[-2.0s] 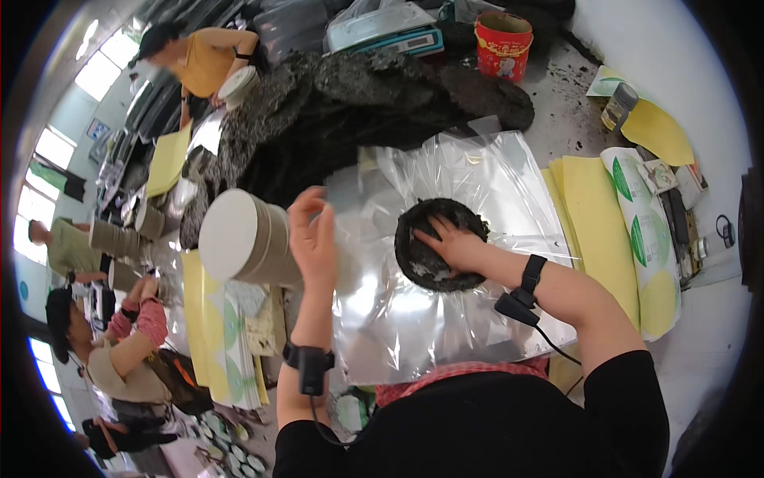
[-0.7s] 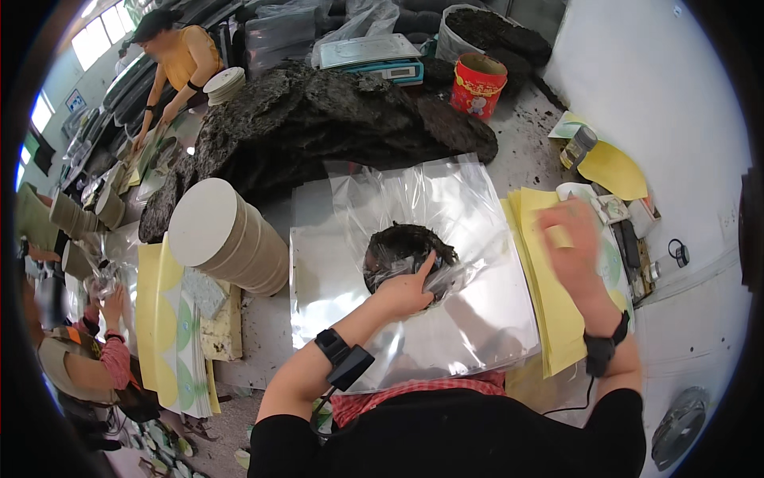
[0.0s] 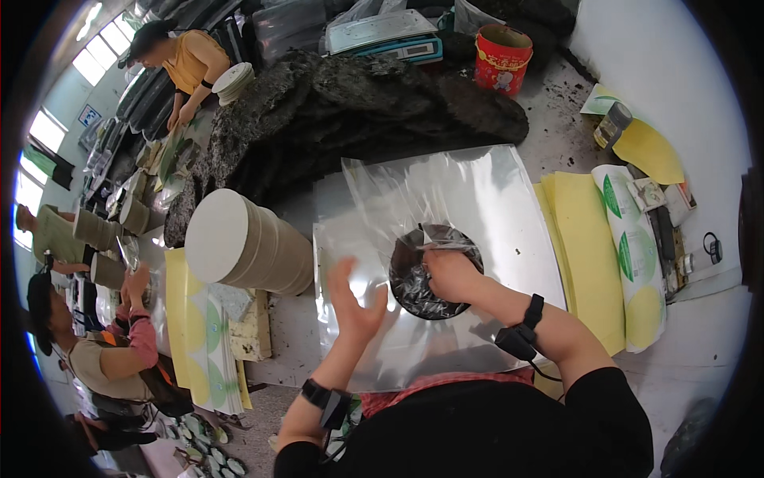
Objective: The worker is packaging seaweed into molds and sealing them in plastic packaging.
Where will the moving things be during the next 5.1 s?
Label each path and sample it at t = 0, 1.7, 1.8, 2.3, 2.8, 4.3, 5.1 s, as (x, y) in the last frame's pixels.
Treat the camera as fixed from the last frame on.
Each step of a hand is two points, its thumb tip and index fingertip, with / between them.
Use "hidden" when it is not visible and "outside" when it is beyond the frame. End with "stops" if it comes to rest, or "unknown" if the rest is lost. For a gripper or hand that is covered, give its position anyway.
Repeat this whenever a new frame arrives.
round dark seaweed cake: (436, 272) (422, 275) (423, 275) (427, 274) (431, 273) (439, 293) hidden
clear plastic wrapping sheet: (424, 251) (422, 275) (423, 275) (427, 274) (431, 273) (439, 293) hidden
round green and white label: hidden (626, 254) (630, 251) (633, 252) (634, 227) (435, 295) hidden
left hand: (398, 291)/(392, 270) (422, 286)/(420, 248) unknown
right hand: (434, 276)/(430, 266) (610, 265)/(618, 259) (610, 264)/(617, 258) (614, 261)/(622, 254) (623, 243)/(620, 223) (430, 289)/(423, 265) (466, 277)/(474, 266)

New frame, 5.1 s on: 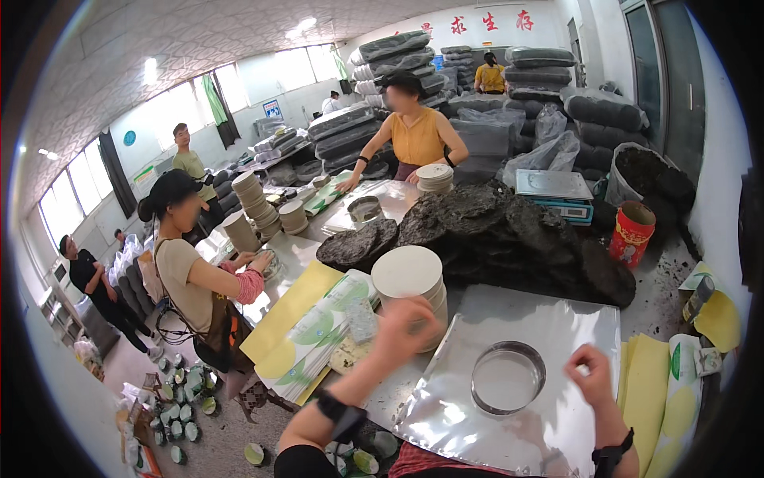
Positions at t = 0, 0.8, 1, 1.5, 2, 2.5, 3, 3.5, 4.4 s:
left hand: (433, 327)/(426, 321) (342, 275)/(323, 288) (325, 267)/(305, 282) (405, 436)/(405, 428) outside/(380, 477) outside (377, 468)/(379, 465) outside/(371, 477) (430, 432)/(434, 428)
right hand: (560, 372)/(568, 369) (546, 360)/(548, 350) (542, 357)/(542, 348) (539, 455)/(534, 441) (546, 471)/(544, 458) outside/(551, 472) outside outside (541, 387)/(546, 359)

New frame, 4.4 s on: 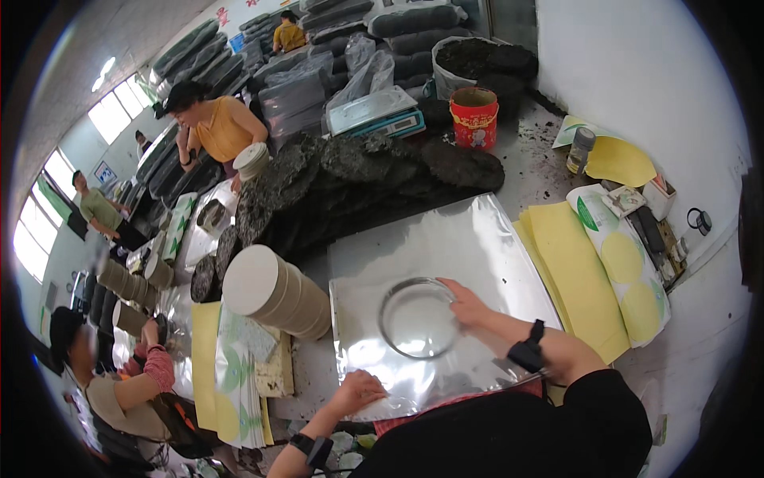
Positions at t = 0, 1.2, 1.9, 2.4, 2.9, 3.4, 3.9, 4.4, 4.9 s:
round dark seaweed cake: (463, 165) (463, 165) (463, 165) (461, 169) (461, 173) (453, 176) (494, 166) (501, 243) (441, 297)
metal ring mold: (421, 318) (441, 299) (430, 296) (430, 296) (430, 296) (430, 296) (430, 296) (430, 296) hidden
clear plastic wrapping sheet: (430, 308) (440, 293) (433, 304) stops
round white cardboard disc: hidden (255, 272) (255, 272) (255, 272) (255, 272) (251, 274) (267, 234) (434, 311) hidden
left hand: (384, 398)/(384, 392) (381, 347)/(381, 353) (270, 291)/(257, 264) (271, 294)/(259, 271) (274, 296)/(260, 273) (275, 297)/(266, 268) (280, 280)/(281, 252) (460, 328)/(460, 293) (406, 287)/(394, 266)
right hand: (455, 302)/(442, 274) (470, 330)/(473, 303) (501, 177)/(501, 169) (486, 174)/(496, 159) (479, 162)/(483, 166) (458, 173)/(468, 171) (533, 178)/(523, 176) (541, 250)/(532, 241) (473, 266)/(473, 247)

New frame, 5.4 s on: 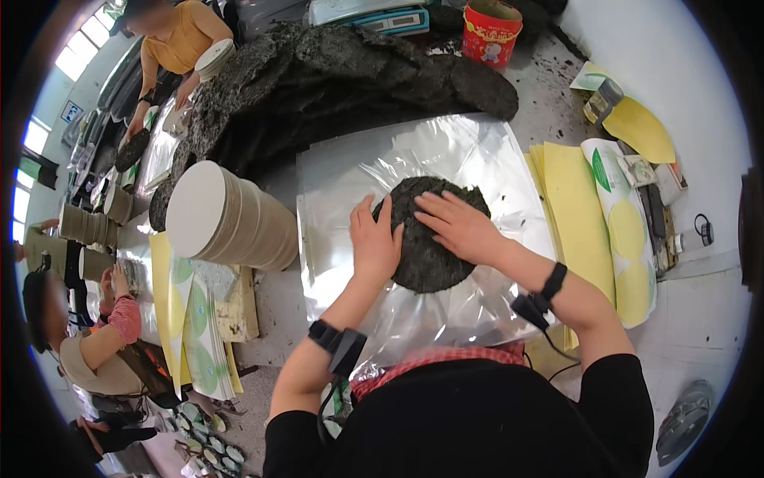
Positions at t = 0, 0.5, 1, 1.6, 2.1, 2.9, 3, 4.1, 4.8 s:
clear plastic wrapping sheet: (424, 245) (424, 245) (424, 245) (424, 245) (428, 249) (456, 224) (450, 226) (429, 248) (416, 244)
left hand: (406, 238)/(394, 202) (427, 287)/(437, 217) (409, 270)/(407, 271) (403, 131)/(392, 114) (292, 300)/(286, 261) (452, 268)/(457, 231) (445, 276)/(455, 230) (413, 241)/(414, 224) (432, 255)/(434, 220)
right hand: (439, 249)/(426, 220) (441, 286)/(434, 236) (433, 272)/(399, 219) (428, 277)/(394, 223) (431, 274)/(406, 220) (476, 280)/(467, 249) (528, 301)/(521, 279) (421, 254)/(427, 222) (456, 255)/(450, 232)

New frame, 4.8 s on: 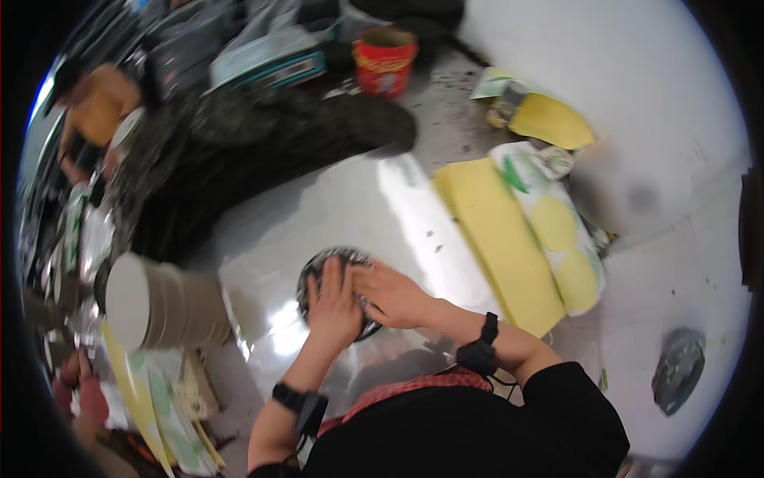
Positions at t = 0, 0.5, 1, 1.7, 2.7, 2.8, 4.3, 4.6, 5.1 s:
round dark seaweed cake: (371, 124) (371, 124) (371, 124) (371, 124) (371, 124) (371, 124) (371, 124) (371, 124) (461, 95)
clear plastic wrapping sheet: (341, 293) (334, 309) (349, 291) (352, 291) hidden hidden hidden hidden hidden
round white cardboard disc: (127, 301) (127, 301) (127, 301) (127, 301) (127, 301) (127, 301) (127, 301) (130, 305) (145, 247)
round green and white label: (524, 170) (518, 174) (401, 286) (344, 295) hidden hidden hidden hidden hidden
left hand: (355, 303)/(348, 269) (351, 316)/(342, 282) (368, 300)/(362, 266) (353, 311)/(342, 272) (301, 401)/(299, 394) (306, 404)/(302, 397) (274, 375)/(271, 354) (157, 342)/(136, 306) (167, 322)/(160, 287)
right hand: (377, 298)/(367, 277) (506, 181)/(513, 180) (438, 291)/(432, 249) (330, 324)/(316, 288) (349, 301)/(339, 273) (361, 295)/(350, 265) (412, 372)/(404, 359) (376, 170)/(373, 156) (498, 124)/(507, 108)

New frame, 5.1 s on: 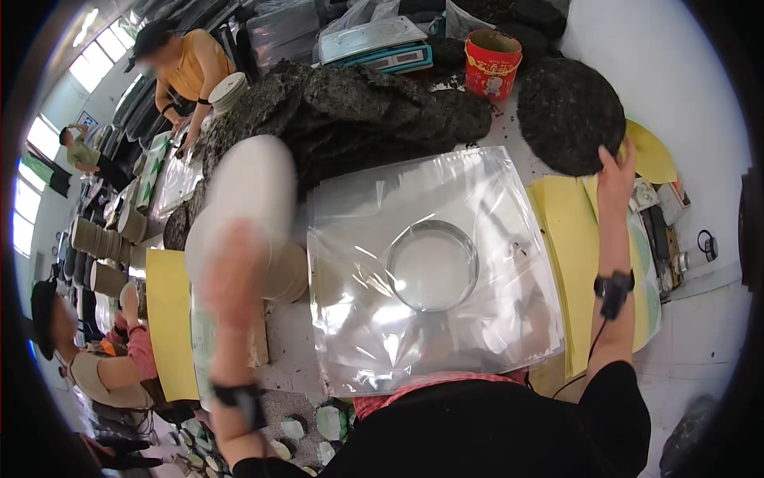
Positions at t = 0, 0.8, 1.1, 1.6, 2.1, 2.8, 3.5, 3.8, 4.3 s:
round dark seaweed cake: (571, 116) (449, 256) (436, 266) (439, 277) (446, 269) (436, 272) (435, 276) (437, 284) (438, 286)
left hand: (256, 270)/(258, 237) (420, 260)/(422, 235) (412, 269)/(406, 236) (430, 318)/(441, 254) (447, 275)/(454, 247) (388, 191)/(393, 184) (452, 324)/(448, 315) (454, 310)/(448, 306) (453, 310)/(467, 259)
right hand: (601, 151)/(610, 135) (500, 286)/(475, 276) (461, 278)/(457, 268) (443, 315)/(433, 260) (442, 306)/(435, 262) (439, 305)/(429, 251) (426, 286)/(414, 266) (431, 274)/(423, 263) (493, 354)/(496, 328)

